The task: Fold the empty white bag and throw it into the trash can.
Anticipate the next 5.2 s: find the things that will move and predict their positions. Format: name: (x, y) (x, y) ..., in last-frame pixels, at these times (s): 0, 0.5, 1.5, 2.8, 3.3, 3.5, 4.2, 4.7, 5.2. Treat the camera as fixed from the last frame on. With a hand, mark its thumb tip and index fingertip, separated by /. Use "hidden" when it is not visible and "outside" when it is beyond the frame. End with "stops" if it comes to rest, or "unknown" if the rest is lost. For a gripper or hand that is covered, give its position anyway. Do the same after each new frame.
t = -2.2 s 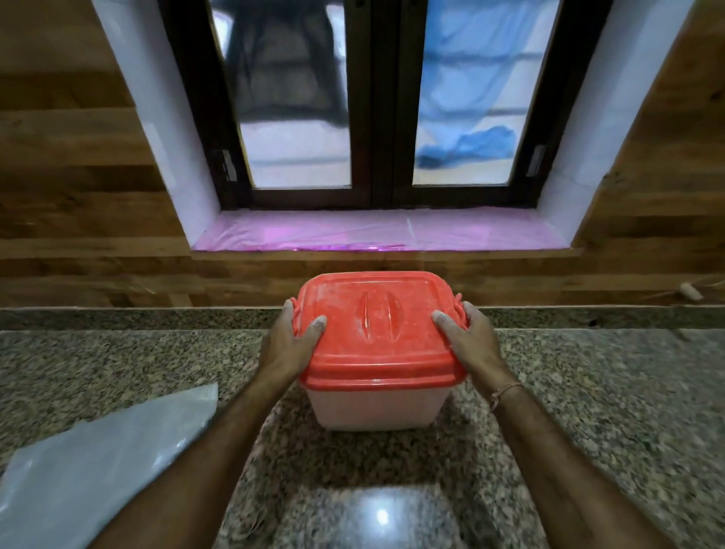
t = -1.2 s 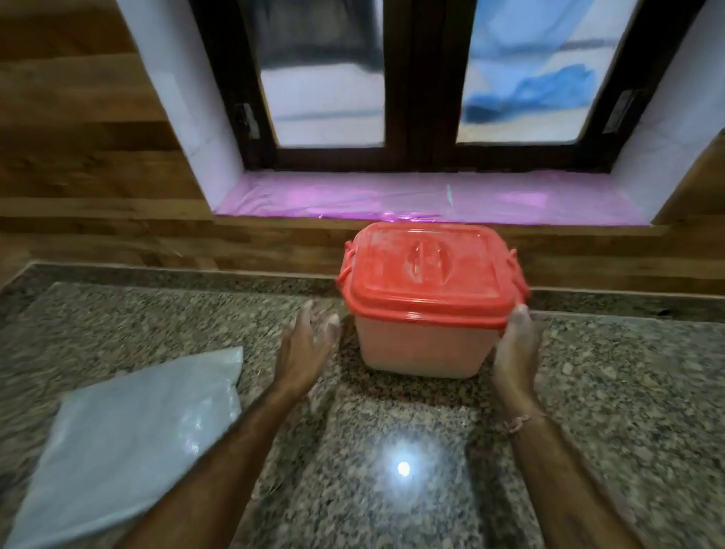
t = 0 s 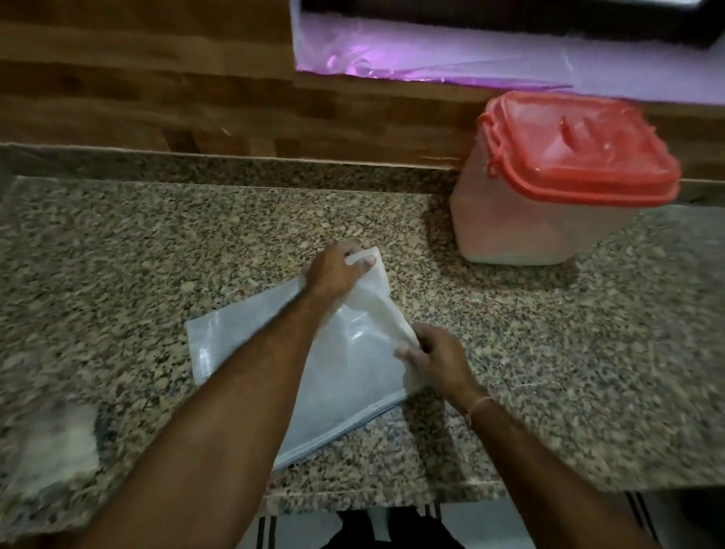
white plastic bag: (328, 362) (342, 375) (347, 285) (384, 375) (372, 369) (361, 285) (346, 370) (349, 389) outside
left hand: (373, 256)/(358, 252) (309, 299)/(295, 304) (250, 272)/(254, 277) (350, 352)/(332, 352) (332, 347)/(327, 348) (310, 282)/(309, 286) (314, 378)/(288, 390) (321, 405)/(304, 404) outside
right hand: (396, 351)/(400, 348) (439, 328)/(439, 334) (435, 248)/(422, 266) (420, 367)/(411, 361) (416, 354)/(412, 355) (411, 276)/(402, 292) (384, 364)/(400, 386) (387, 358)/(389, 377) outside

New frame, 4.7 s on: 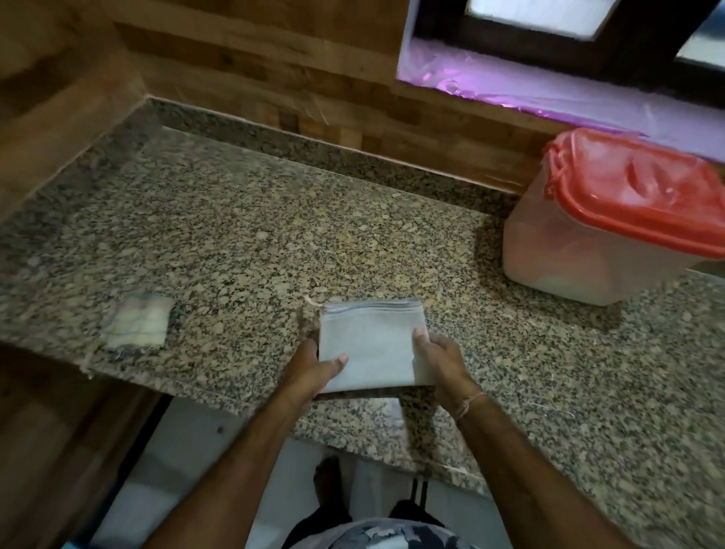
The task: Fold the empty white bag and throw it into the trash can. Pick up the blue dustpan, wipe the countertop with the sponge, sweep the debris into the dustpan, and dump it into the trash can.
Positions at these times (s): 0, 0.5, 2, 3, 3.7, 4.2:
white plastic bag: (373, 345) (254, 517) outside outside outside outside
blue dustpan: hidden outside outside outside (199, 533) (220, 494)
left hand: (345, 353)/(331, 350) (203, 538)/(205, 536) outside outside (145, 495)/(127, 464) (174, 342)/(154, 319)
right hand: (412, 331)/(410, 352) (305, 463)/(319, 480) outside outside outside outside

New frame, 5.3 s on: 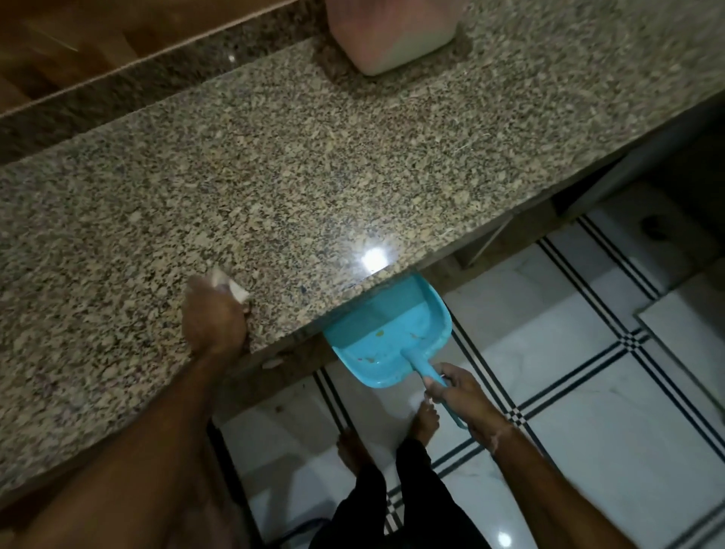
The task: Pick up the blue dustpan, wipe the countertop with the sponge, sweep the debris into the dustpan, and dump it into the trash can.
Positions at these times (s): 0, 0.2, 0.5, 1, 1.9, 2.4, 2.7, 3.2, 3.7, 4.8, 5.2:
blue dustpan: (389, 332) (404, 320) (432, 301) (441, 291) (486, 267) (522, 247) (542, 231) (569, 215) (581, 213) (549, 243) (528, 269)
pale worn sponge: (225, 289) (278, 266) (375, 219) (404, 199) (342, 125) (417, 97) (529, 107) (529, 70) (506, 69) (523, 170) (493, 141)
left hand: (224, 282)/(207, 287) (289, 265)/(255, 264) (376, 225)/(362, 222) (408, 208)/(399, 205) (340, 136)/(326, 131) (408, 111)/(397, 107) (511, 125)/(503, 125) (513, 84)/(502, 86) (506, 100)/(494, 96) (504, 184)/(505, 194) (481, 147)/(480, 156)
right hand: (427, 381)/(425, 381) (442, 366)/(441, 367) (469, 344)/(467, 347) (476, 327)/(472, 327) (502, 305)/(495, 308) (536, 290)/(529, 288) (568, 267)/(561, 265) (600, 245)/(592, 245) (624, 237)/(608, 246) (584, 294)/(577, 286) (565, 314)/(556, 316)

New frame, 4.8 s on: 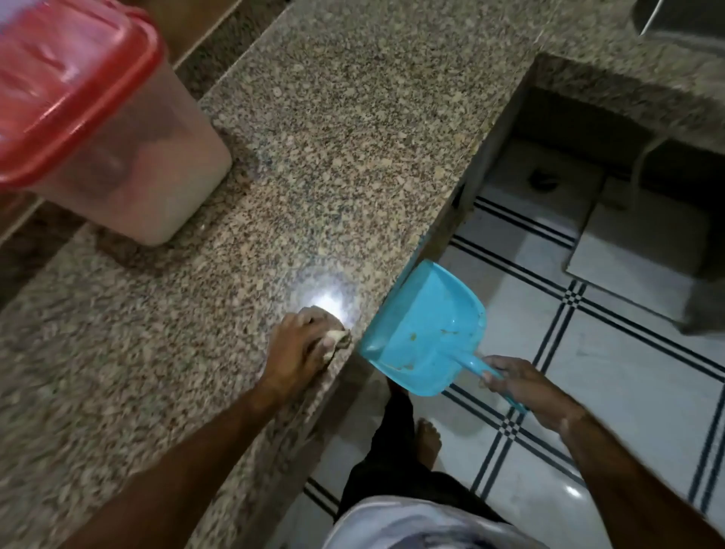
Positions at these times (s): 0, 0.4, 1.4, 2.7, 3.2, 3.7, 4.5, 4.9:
blue dustpan: (425, 329) (416, 371) (370, 408) (392, 385) (383, 395) (370, 412) (374, 414) (384, 405)
pale worn sponge: (331, 340) (300, 292) (198, 431) (298, 336) (338, 346) (338, 354) (336, 365) (348, 397)
left hand: (334, 333)/(346, 330) (300, 288)/(309, 288) (190, 434)/(185, 426) (300, 345)/(286, 338) (335, 348)/(326, 329) (341, 354)/(322, 351) (338, 376)/(321, 351) (354, 401)/(343, 398)
right hand: (479, 376)/(470, 368) (468, 414)/(464, 411) (431, 442)/(424, 442) (451, 393)/(445, 397) (431, 402)/(425, 406) (421, 415)/(416, 418) (432, 418)/(424, 418) (432, 417)/(425, 417)

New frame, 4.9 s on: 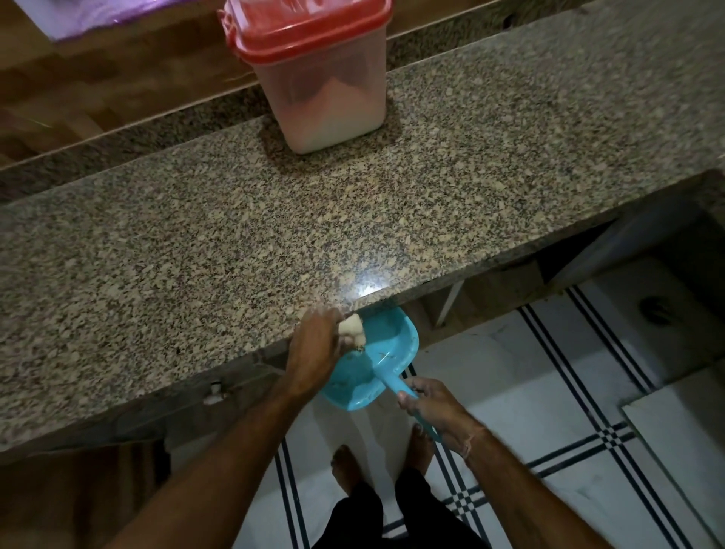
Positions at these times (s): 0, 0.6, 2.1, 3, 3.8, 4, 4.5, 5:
blue dustpan: (372, 357) (349, 386) outside outside outside outside hidden hidden
pale worn sponge: (350, 332) (333, 352) outside outside outside outside outside outside
left hand: (352, 337)/(346, 329) (335, 356)/(326, 350) outside outside outside outside outside outside
right hand: (401, 394)/(395, 392) (388, 419)/(384, 423) outside outside outside outside outside outside

